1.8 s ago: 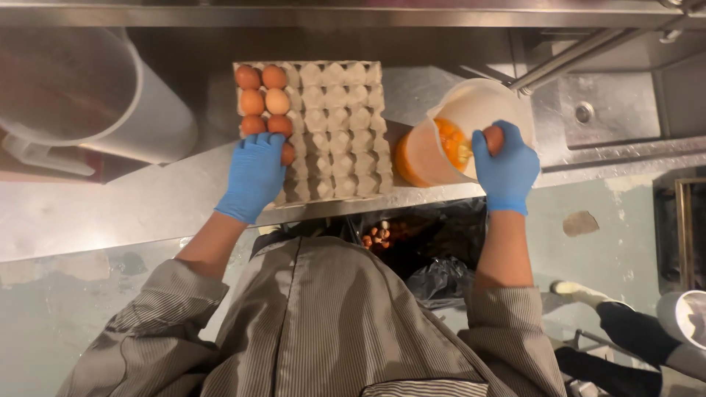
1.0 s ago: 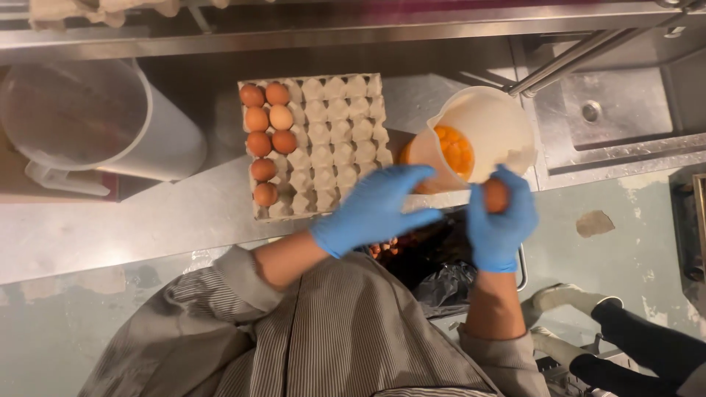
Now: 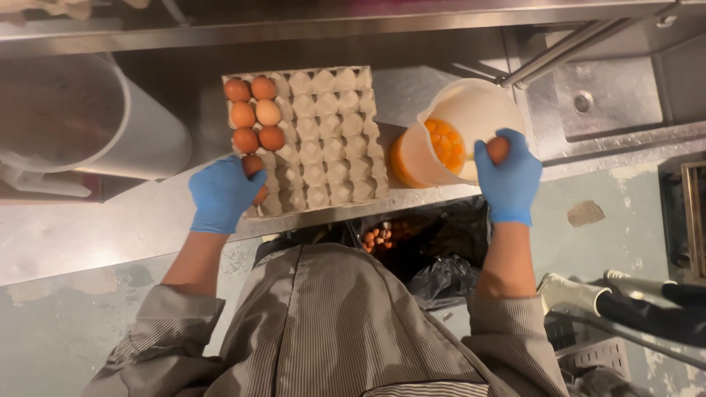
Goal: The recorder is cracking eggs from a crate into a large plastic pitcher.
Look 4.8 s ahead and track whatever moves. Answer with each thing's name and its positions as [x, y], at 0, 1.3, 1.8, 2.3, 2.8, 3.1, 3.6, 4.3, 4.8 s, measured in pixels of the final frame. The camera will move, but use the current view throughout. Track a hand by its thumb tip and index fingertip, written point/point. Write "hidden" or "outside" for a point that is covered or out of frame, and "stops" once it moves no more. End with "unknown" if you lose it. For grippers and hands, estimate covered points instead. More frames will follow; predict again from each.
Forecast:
brown egg: [252, 165] [507, 169] [536, 176] hidden hidden hidden hidden hidden hidden
brown egg: [259, 194] [253, 188] [269, 183] [480, 189] [492, 158] [494, 138] hidden hidden hidden
brown egg: [271, 138] [271, 138] [271, 138] [271, 138] [271, 138] [273, 139] [401, 156] [508, 162] [531, 148]
left hand: [262, 169]/[237, 175] [260, 198]/[249, 177] [275, 199]/[275, 169] [407, 217]/[408, 179] [274, 149]/[265, 123] [272, 148]/[264, 124] [385, 173]/[376, 144] [253, 136]/[251, 118] [255, 145]/[250, 122]
right hand: [479, 143]/[501, 133] [482, 164]/[507, 151] [498, 175]/[528, 161] [457, 185]/[477, 165] [474, 151]/[495, 141] [478, 133]/[501, 126] [478, 201]/[493, 195] [485, 158]/[509, 144] [519, 147]/[530, 138]

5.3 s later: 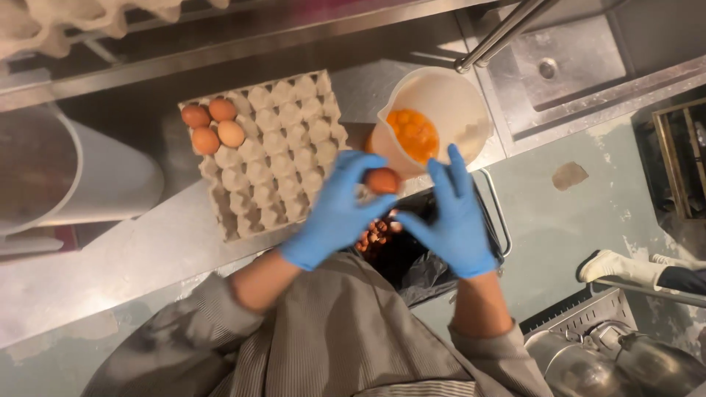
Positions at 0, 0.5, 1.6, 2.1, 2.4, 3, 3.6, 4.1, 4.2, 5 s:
brown egg: [382, 181] [485, 168] hidden hidden hidden hidden hidden hidden hidden hidden
pale tan egg: [231, 133] hidden [346, 160] [462, 171] [469, 146] [451, 209] hidden hidden hidden hidden
brown egg: [223, 110] [223, 110] [223, 110] [223, 110] [227, 119] [296, 156] [469, 167] [469, 160] [464, 149] hidden
brown egg: [205, 140] [205, 140] [205, 140] [205, 140] [205, 140] [205, 140] [208, 144] [209, 147] [212, 146] [407, 193]
left hand: [386, 201]/[379, 166] [252, 151]/[240, 129] [351, 178]/[335, 143] [272, 143]/[247, 105] [225, 130]/[216, 98] [299, 173]/[285, 146] [230, 148]/[204, 136] [214, 156]/[201, 129] [213, 157]/[202, 133] [411, 211]/[402, 169]
right hand: [408, 213]/[431, 164] [460, 165]/[482, 148] [427, 203]/[463, 160] [450, 168]/[466, 154] [448, 143]/[472, 131] [445, 192]/[479, 158] [450, 163]/[466, 147] [448, 155]/[471, 139] [446, 146]/[468, 132] [396, 206]/[413, 164]

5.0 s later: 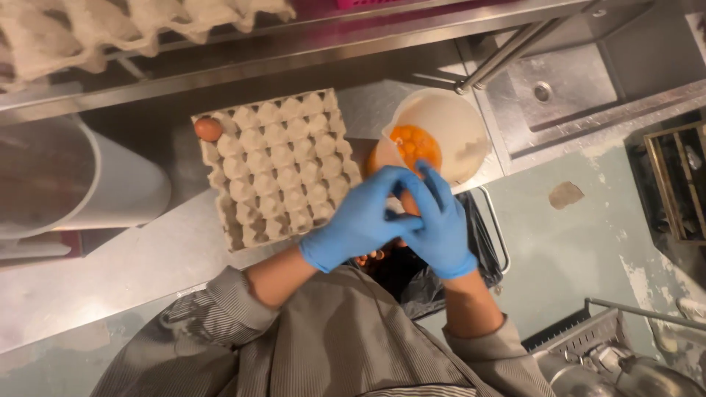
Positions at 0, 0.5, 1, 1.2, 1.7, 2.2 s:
brown egg: [409, 202] [459, 176] [477, 159] [474, 216] hidden hidden
brown egg: [207, 129] [212, 133] [216, 137] [265, 173] [460, 200] [463, 189]
left hand: [413, 218]/[405, 179] [228, 149]/[215, 120] [224, 149]/[214, 130] [275, 184]/[264, 161] [364, 241]/[357, 195] [277, 243]/[280, 219]
right hand: [398, 214]/[414, 174] [442, 173]/[463, 158] [462, 155]/[482, 140] [458, 213]/[484, 187] [440, 194]/[454, 178] [451, 183]/[466, 173]

